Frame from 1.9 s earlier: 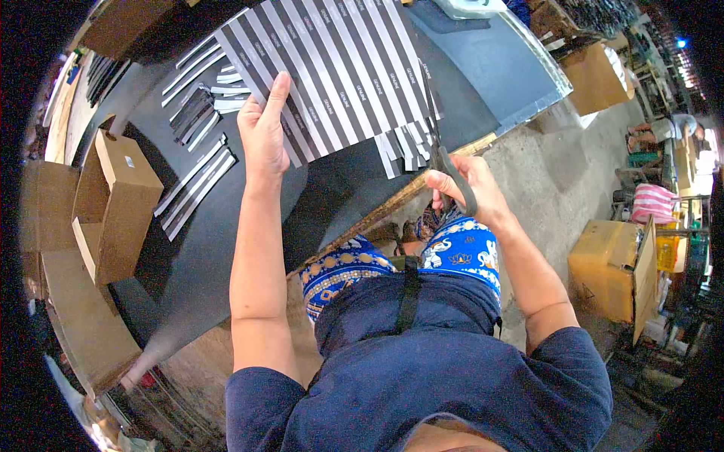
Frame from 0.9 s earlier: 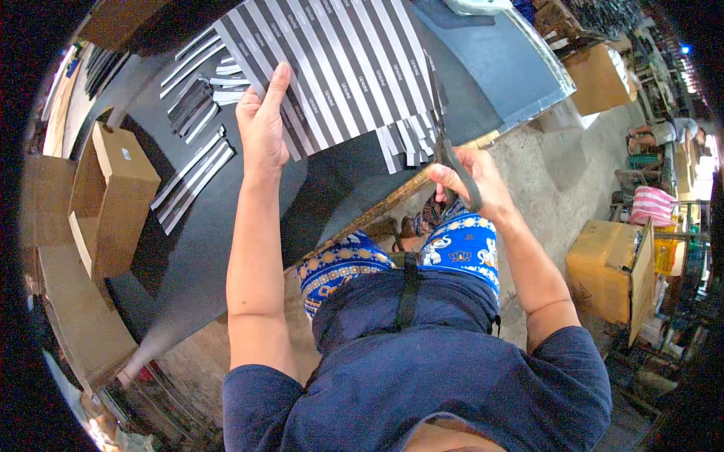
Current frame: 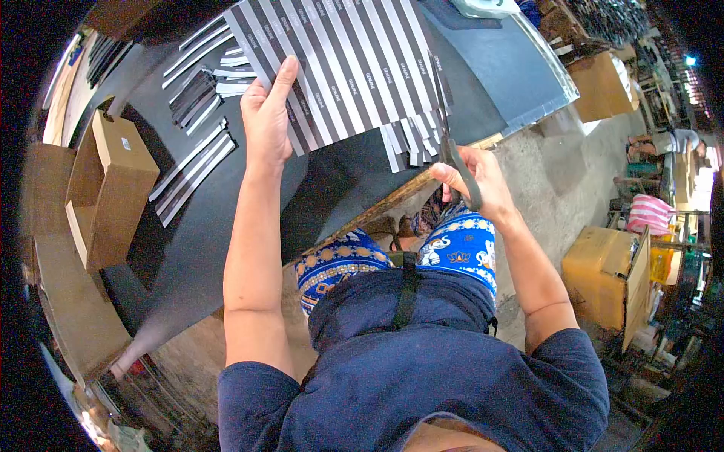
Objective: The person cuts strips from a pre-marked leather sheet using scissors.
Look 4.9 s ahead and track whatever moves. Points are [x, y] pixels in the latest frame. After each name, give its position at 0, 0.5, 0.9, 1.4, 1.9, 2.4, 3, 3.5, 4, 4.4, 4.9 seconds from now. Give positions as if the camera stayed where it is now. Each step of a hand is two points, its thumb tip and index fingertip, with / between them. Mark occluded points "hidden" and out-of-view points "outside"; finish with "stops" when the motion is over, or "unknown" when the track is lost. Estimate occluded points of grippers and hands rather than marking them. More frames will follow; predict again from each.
large black-handled scissors: [447, 144] [446, 142] [446, 141] [447, 139] [447, 139] [446, 137] [445, 132] [456, 126] [453, 122] [452, 120] [449, 117]
right hand: [430, 168]/[442, 179] [430, 166]/[445, 180] [430, 165]/[444, 179] [431, 162]/[452, 183] [430, 163]/[453, 183] [432, 162]/[453, 184] [427, 152]/[441, 170] [428, 126]/[437, 142] [426, 122]/[436, 137] stops

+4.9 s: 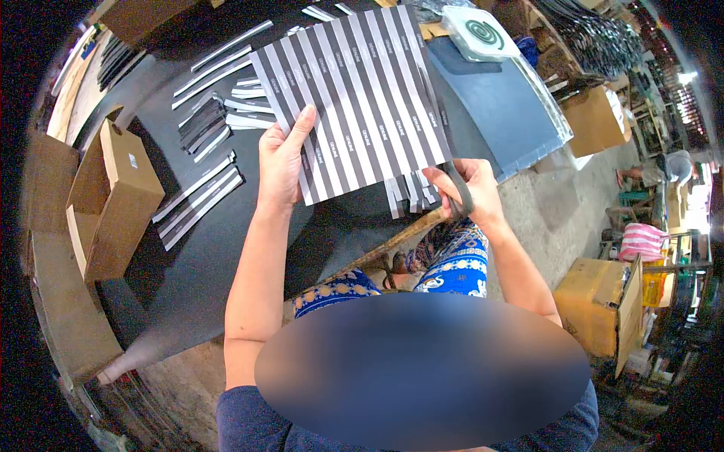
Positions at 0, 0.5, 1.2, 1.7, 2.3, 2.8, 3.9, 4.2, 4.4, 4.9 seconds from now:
black and white striped leather sheet: [352, 102] [351, 102] [351, 101] [352, 103] [339, 106] [324, 98] [358, 116] [373, 128] [378, 131] [375, 117]
large black-handled scissors: [449, 169] [449, 169] [445, 165] [445, 163] [445, 151] [464, 212] [473, 194] [464, 179] [469, 175] [458, 145]
left hand: [310, 112]/[316, 110] [309, 111]/[316, 110] [310, 112]/[316, 111] [310, 112]/[317, 111] [307, 114]/[299, 108] [297, 109]/[296, 105] [318, 113]/[320, 110] [334, 122]/[338, 121] [336, 126]/[334, 123] [338, 124]/[330, 117]
right hand: [427, 172]/[438, 188] [427, 169]/[439, 189] [425, 168]/[442, 190] [426, 167]/[446, 191] [438, 187]/[456, 191] [445, 227]/[466, 237] [475, 230]/[474, 244] [466, 211]/[464, 226] [463, 195]/[467, 213] [456, 186]/[453, 190]

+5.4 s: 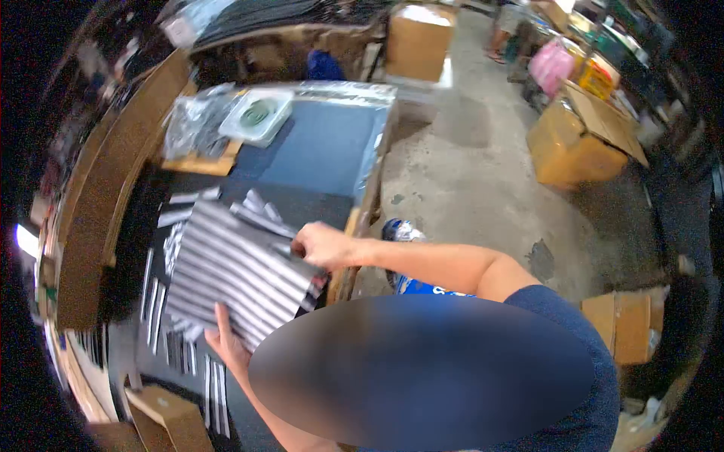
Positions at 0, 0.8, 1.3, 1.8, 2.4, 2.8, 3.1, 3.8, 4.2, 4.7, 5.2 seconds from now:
black and white striped leather sheet: [235, 275] [233, 286] [233, 286] [231, 288] [231, 288] [231, 288] [230, 288] [229, 289] [233, 289] stops
large black-handled scissors: [285, 251] [263, 226] [256, 222] [254, 222] [249, 223] [243, 222] [234, 217] [232, 215] [234, 212] [230, 210] [228, 209]
right hand: [304, 265]/[305, 257] [284, 270]/[287, 259] [283, 267]/[293, 257] [281, 268]/[291, 259] [281, 268]/[288, 262] [280, 269]/[289, 262] [278, 267]/[287, 262] [280, 264]/[286, 257] [278, 262]/[290, 258] [265, 257]/[277, 255] [264, 257]/[276, 254]

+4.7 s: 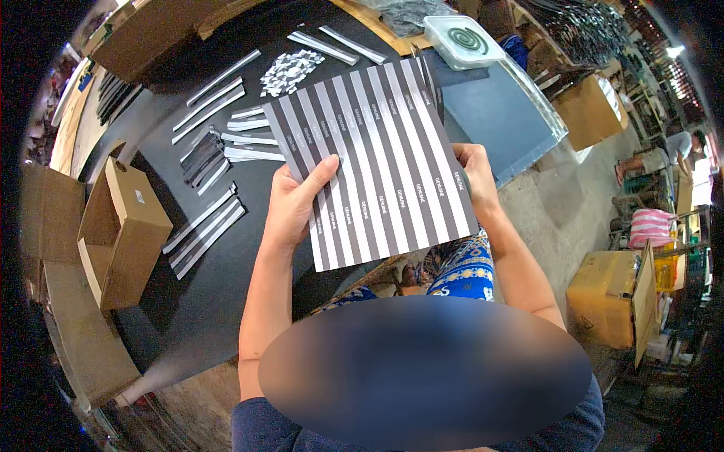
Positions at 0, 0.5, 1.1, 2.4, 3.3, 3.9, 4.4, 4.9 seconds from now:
black and white striped leather sheet: [372, 162] [372, 161] [370, 159] [323, 133] [354, 148] [354, 152] stops
large black-handled scissors: [432, 90] [430, 88] [427, 86] [460, 159] [453, 258] [446, 249] [445, 237] [446, 236]
left hand: [332, 159]/[336, 159] [331, 158]/[336, 158] [329, 158]/[334, 159] [293, 145]/[289, 148] [311, 145]/[316, 145] stops
right hand: [428, 160]/[429, 167] [425, 159]/[428, 166] [425, 158]/[428, 168] [447, 175]/[451, 201] [440, 289]/[452, 291] [432, 276]/[443, 278] [431, 268]/[441, 268] [431, 266]/[443, 268]

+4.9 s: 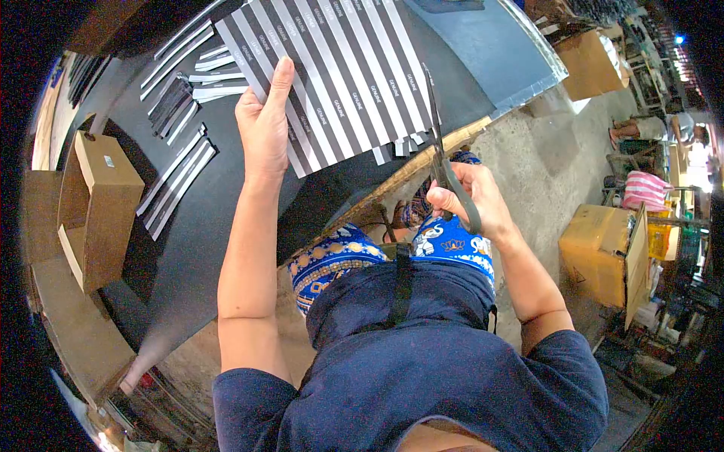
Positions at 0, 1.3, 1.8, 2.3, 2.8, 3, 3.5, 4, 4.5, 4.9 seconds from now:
large black-handled scissors: [441, 160] [439, 156] [437, 154] [436, 153] [440, 137] [443, 132] [440, 130] [438, 128] stops
right hand: [425, 195]/[439, 198] [423, 185]/[434, 192] [422, 183]/[437, 192] [422, 181]/[438, 195] [418, 154]/[429, 169] [418, 139]/[427, 153] [415, 138]/[427, 153] [414, 134]/[434, 154] stops

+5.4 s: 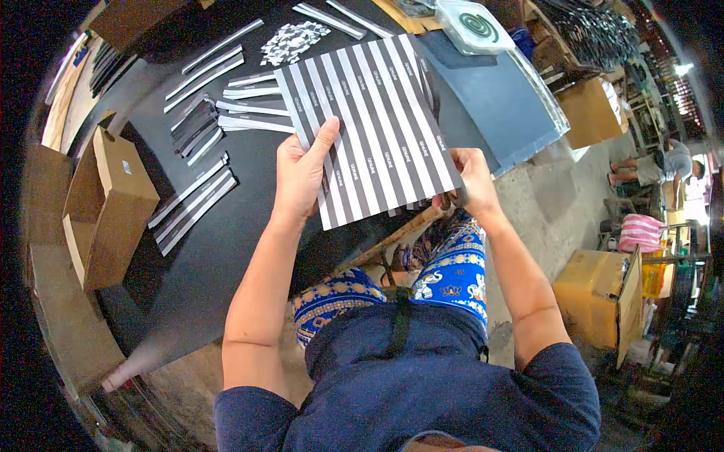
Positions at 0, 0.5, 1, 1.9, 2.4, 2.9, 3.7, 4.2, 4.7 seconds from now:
black and white striped leather sheet: [369, 129] [365, 127] [365, 127] [370, 132] [372, 133] [371, 134] [371, 133] [369, 132] [341, 122]
large black-handled scissors: [437, 115] [427, 101] [425, 96] [429, 97] [426, 83] [424, 81] [422, 78] [442, 141] [457, 209]
left hand: [334, 123]/[342, 126] [330, 120]/[339, 121] [329, 120]/[339, 124] [336, 123]/[344, 127] [339, 125]/[348, 128] [338, 125]/[348, 130] [338, 125]/[347, 129] [336, 124]/[345, 127] [313, 114]/[318, 116]
right hand: [432, 169]/[434, 177] [431, 166]/[434, 175] [433, 168]/[434, 175] [426, 157]/[428, 164] [422, 138]/[426, 146] [422, 138]/[427, 145] [422, 140]/[425, 145] [424, 138]/[431, 143] [443, 237]/[452, 247]

